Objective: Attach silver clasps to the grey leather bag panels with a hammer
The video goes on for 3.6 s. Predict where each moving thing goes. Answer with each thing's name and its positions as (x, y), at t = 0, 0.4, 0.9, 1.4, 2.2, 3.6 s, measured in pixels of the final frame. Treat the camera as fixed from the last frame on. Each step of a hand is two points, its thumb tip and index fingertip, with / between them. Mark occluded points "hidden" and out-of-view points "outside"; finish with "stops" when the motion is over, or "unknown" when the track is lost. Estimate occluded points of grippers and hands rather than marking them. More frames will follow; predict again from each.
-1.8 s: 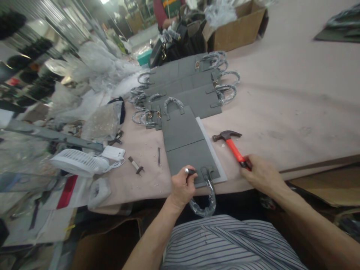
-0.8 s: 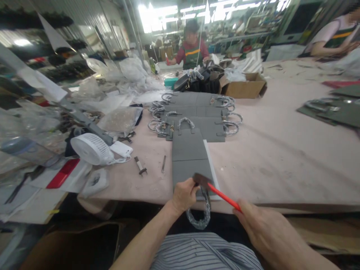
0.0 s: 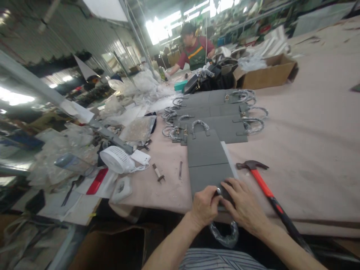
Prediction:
claw hammer with red and black handle: (264, 187) (264, 187) (264, 187) (264, 187) (263, 185) (257, 211)
flat dark metal punch: (218, 191) (169, 162) stops
thin round silver punch: (181, 170) (181, 170) (180, 166) (196, 175) (207, 188) (214, 193)
left hand: (218, 193)/(219, 193) (172, 168)/(171, 166) (183, 166)/(181, 168) (200, 176)/(196, 172) (208, 186)/(210, 187) (215, 195)/(219, 195)
right hand: (227, 194)/(224, 181) (224, 198)/(220, 184) (224, 197)/(219, 184) (225, 199)/(222, 184) (271, 199)/(271, 196) (271, 224)/(286, 235)

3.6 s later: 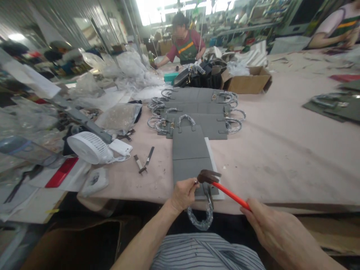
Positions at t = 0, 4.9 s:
claw hammer with red and black handle: (232, 196) (239, 178)
thin round silver punch: (196, 182) (165, 162)
left hand: (197, 183)/(201, 184) (169, 131)/(170, 130)

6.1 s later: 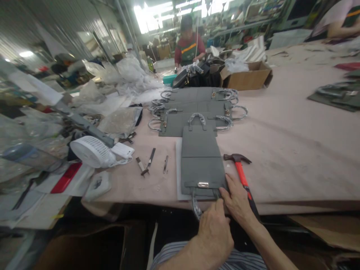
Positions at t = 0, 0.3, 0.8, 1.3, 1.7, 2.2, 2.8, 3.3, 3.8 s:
two-pronged steel punch: (142, 167) (142, 167) (142, 167) (142, 165) (142, 164) (155, 180) (169, 175) (173, 176) (175, 176)
left hand: (231, 221)/(226, 201) (227, 220)/(227, 202) (160, 166)/(161, 165) (147, 166)/(142, 169) (148, 166)/(146, 167) (162, 182)/(162, 179) (177, 179)/(177, 178) (181, 181)/(181, 180) (182, 181)/(184, 180)
right hand: (222, 186)/(222, 175) (221, 184)/(221, 173) (204, 188)/(200, 175) (205, 190)/(197, 178) (206, 192)/(197, 179) stops

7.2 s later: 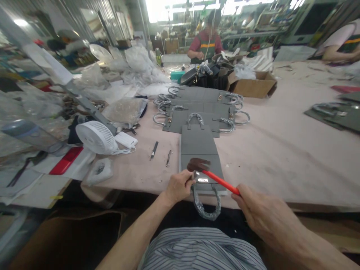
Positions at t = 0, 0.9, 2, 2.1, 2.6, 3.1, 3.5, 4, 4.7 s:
claw hammer with red and black handle: (224, 184) (229, 180) (244, 179) (245, 179) (248, 183) stops
two-pronged steel punch: (193, 175) (185, 176) (180, 175) (178, 173) (189, 184) (154, 161) (163, 157) (162, 163) (162, 163)
left hand: (192, 180)/(194, 180) (188, 180)/(191, 177) (187, 177)/(189, 176) (186, 177)/(188, 176) (191, 182)/(194, 181) (161, 165)/(159, 169) (176, 167)/(176, 164) (215, 189)/(214, 169) (206, 174)/(206, 169)
right hand: (240, 193)/(250, 204) (229, 187)/(235, 201) unknown

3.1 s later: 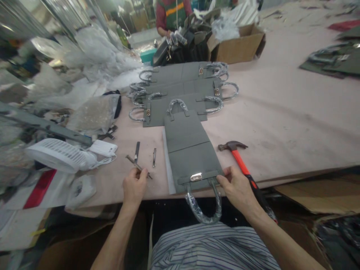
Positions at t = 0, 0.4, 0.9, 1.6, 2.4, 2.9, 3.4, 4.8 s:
two-pronged steel punch: (138, 166) (143, 161) (143, 168) (143, 168) (143, 168) (143, 168) (143, 163) (200, 156)
left hand: (146, 169)/(145, 173) (160, 168)/(161, 164) (208, 183)/(204, 160) (195, 169)/(195, 163) (157, 155)/(154, 158) (151, 156)/(149, 159) (146, 170)/(140, 173) (202, 163)/(200, 162)
right hand: (218, 176)/(224, 177) (211, 180)/(210, 176) (207, 179)/(203, 174) (207, 177)/(208, 178) (207, 177)/(207, 178) (207, 179)/(207, 178) (208, 179)/(208, 179) (210, 180)/(208, 179)

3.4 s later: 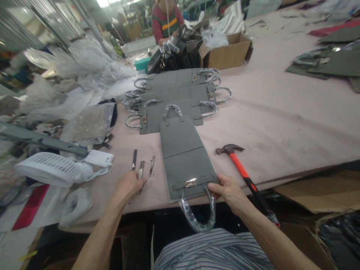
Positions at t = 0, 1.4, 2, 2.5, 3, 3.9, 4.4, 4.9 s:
claw hammer with red and black handle: (242, 170) (242, 170) (242, 170) (242, 170) (242, 170) (292, 152) outside (243, 158)
two-pronged steel punch: (141, 173) (196, 163) (197, 162) (198, 164) (207, 173) (212, 178) stops
left hand: (144, 178)/(138, 182) (201, 169)/(199, 167) (201, 169)/(200, 167) (202, 172)/(204, 170) (207, 176)/(209, 174) (210, 180)/(213, 180) stops
right hand: (207, 185)/(207, 185) (210, 186)/(207, 184) (210, 186)/(211, 190) (211, 185)/(212, 189) (220, 188)/(220, 194) (279, 177)/(275, 185) (309, 214)/(311, 217) (249, 165)/(249, 172)

